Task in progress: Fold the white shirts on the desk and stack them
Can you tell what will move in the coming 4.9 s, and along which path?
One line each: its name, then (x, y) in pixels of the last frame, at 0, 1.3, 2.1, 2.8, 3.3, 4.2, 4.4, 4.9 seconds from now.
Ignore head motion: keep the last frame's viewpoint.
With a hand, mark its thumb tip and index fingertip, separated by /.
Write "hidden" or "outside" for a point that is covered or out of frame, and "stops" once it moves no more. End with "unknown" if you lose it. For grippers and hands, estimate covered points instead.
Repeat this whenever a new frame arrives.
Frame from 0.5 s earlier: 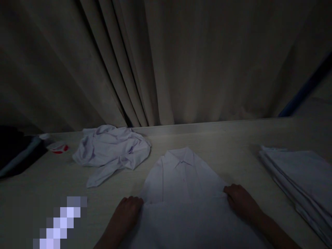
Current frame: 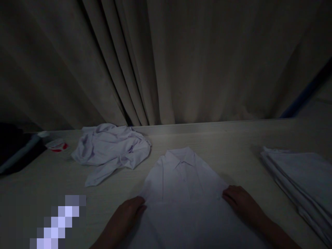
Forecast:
white collared shirt: (186, 209) (185, 200) (184, 176) (184, 178) (183, 171) (182, 174) (182, 176) (185, 195)
left hand: (145, 206)/(145, 208) (137, 204)/(141, 202) (148, 149)/(149, 151) (152, 154)/(154, 155) (151, 144)/(153, 146) (177, 155)/(174, 148) (177, 156)/(174, 149) (178, 185)/(177, 171)
right hand: (224, 196)/(223, 197) (230, 193)/(227, 190) (214, 143)/(213, 146) (208, 151)/(207, 151) (208, 140)/(208, 143) (182, 152)/(182, 146) (182, 153)/(183, 146) (186, 178)/(186, 167)

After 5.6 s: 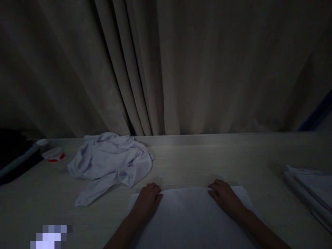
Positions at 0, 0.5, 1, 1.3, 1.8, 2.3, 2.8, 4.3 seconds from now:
white collared shirt: (189, 223) (188, 221) (189, 221) (189, 225) (193, 243) (195, 247) (190, 225) (192, 232)
left hand: (161, 195)/(161, 196) (159, 189)/(160, 190) (184, 207)/(180, 190) (184, 207)/(181, 189) unknown
right hand: (210, 190)/(208, 189) (210, 183)/(209, 186) (193, 200)/(192, 188) (192, 202)/(191, 187) outside outside/(245, 236) (203, 217)/(207, 197) (194, 207)/(196, 190)

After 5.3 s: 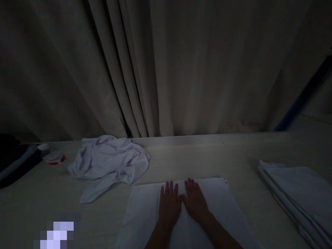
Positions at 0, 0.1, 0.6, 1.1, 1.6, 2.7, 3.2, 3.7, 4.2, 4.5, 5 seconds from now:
white collared shirt: (184, 218) (184, 220) (182, 217) (183, 216) (187, 215) (187, 208) (187, 205) (192, 202) (198, 206) (211, 212) (210, 203)
left hand: (179, 196)/(176, 184) (173, 195)/(169, 183) (152, 199)/(145, 188) (153, 201)/(147, 189) (159, 189)/(157, 181) (218, 181)/(218, 179) (214, 177)/(217, 174) (221, 178)/(224, 174) (223, 179)/(225, 178) (226, 180)/(228, 180) (230, 174)/(230, 176)
right hand: (183, 195)/(186, 182) (187, 194)/(191, 180) (201, 193)/(207, 181) (211, 192)/(217, 181) (232, 181)/(230, 177) (212, 177)/(211, 176) (211, 169)/(208, 167) (236, 199)/(232, 195) (282, 244)/(273, 241) outside (262, 243)/(258, 244)

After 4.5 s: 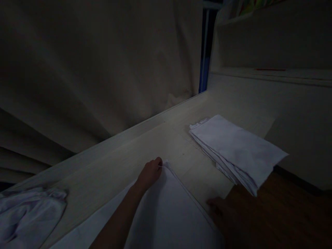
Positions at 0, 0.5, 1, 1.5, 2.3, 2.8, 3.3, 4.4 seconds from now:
white collared shirt: (143, 221) (138, 214) (141, 209) (139, 206) (132, 212) (127, 220) (124, 241) (126, 239)
left hand: (160, 169)/(163, 166) (154, 166)/(158, 165) (159, 169)/(161, 164) (156, 170)/(158, 168) (159, 165)/(159, 165) (152, 169)/(151, 164) unknown
right hand: (212, 209)/(207, 205) (195, 206)/(194, 207) (195, 210)/(195, 210) (167, 163)/(164, 165) (164, 163)/(165, 169) (168, 165)/(167, 164) (155, 182)/(159, 170) (154, 181)/(156, 168)

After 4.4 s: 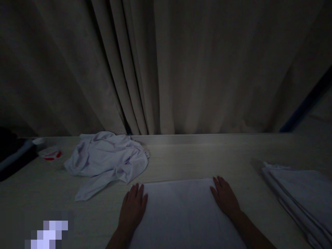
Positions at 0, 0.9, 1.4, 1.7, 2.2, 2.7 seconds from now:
white collared shirt: (181, 217) (181, 213) stops
left hand: (145, 196)/(143, 186) (146, 182)/(146, 185) (148, 180)/(148, 180) (160, 189)/(160, 181) (163, 192)/(159, 179) (169, 196)/(168, 181)
right hand: (212, 189)/(214, 179) (213, 177)/(212, 180) (209, 175)/(209, 176) (200, 182)/(199, 179) (199, 185)/(201, 176) (194, 189)/(195, 177)

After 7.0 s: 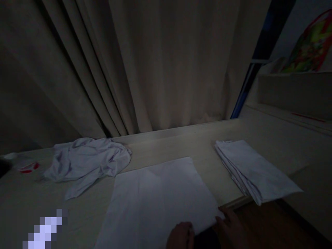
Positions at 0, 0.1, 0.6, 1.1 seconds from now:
left hand: (198, 229)/(201, 225) (210, 228)/(212, 224) (221, 219)/(221, 218) (222, 216)/(219, 215)
right hand: (219, 217)/(219, 210) (221, 216)/(220, 208) (223, 216)/(219, 213) (219, 223)/(212, 215)

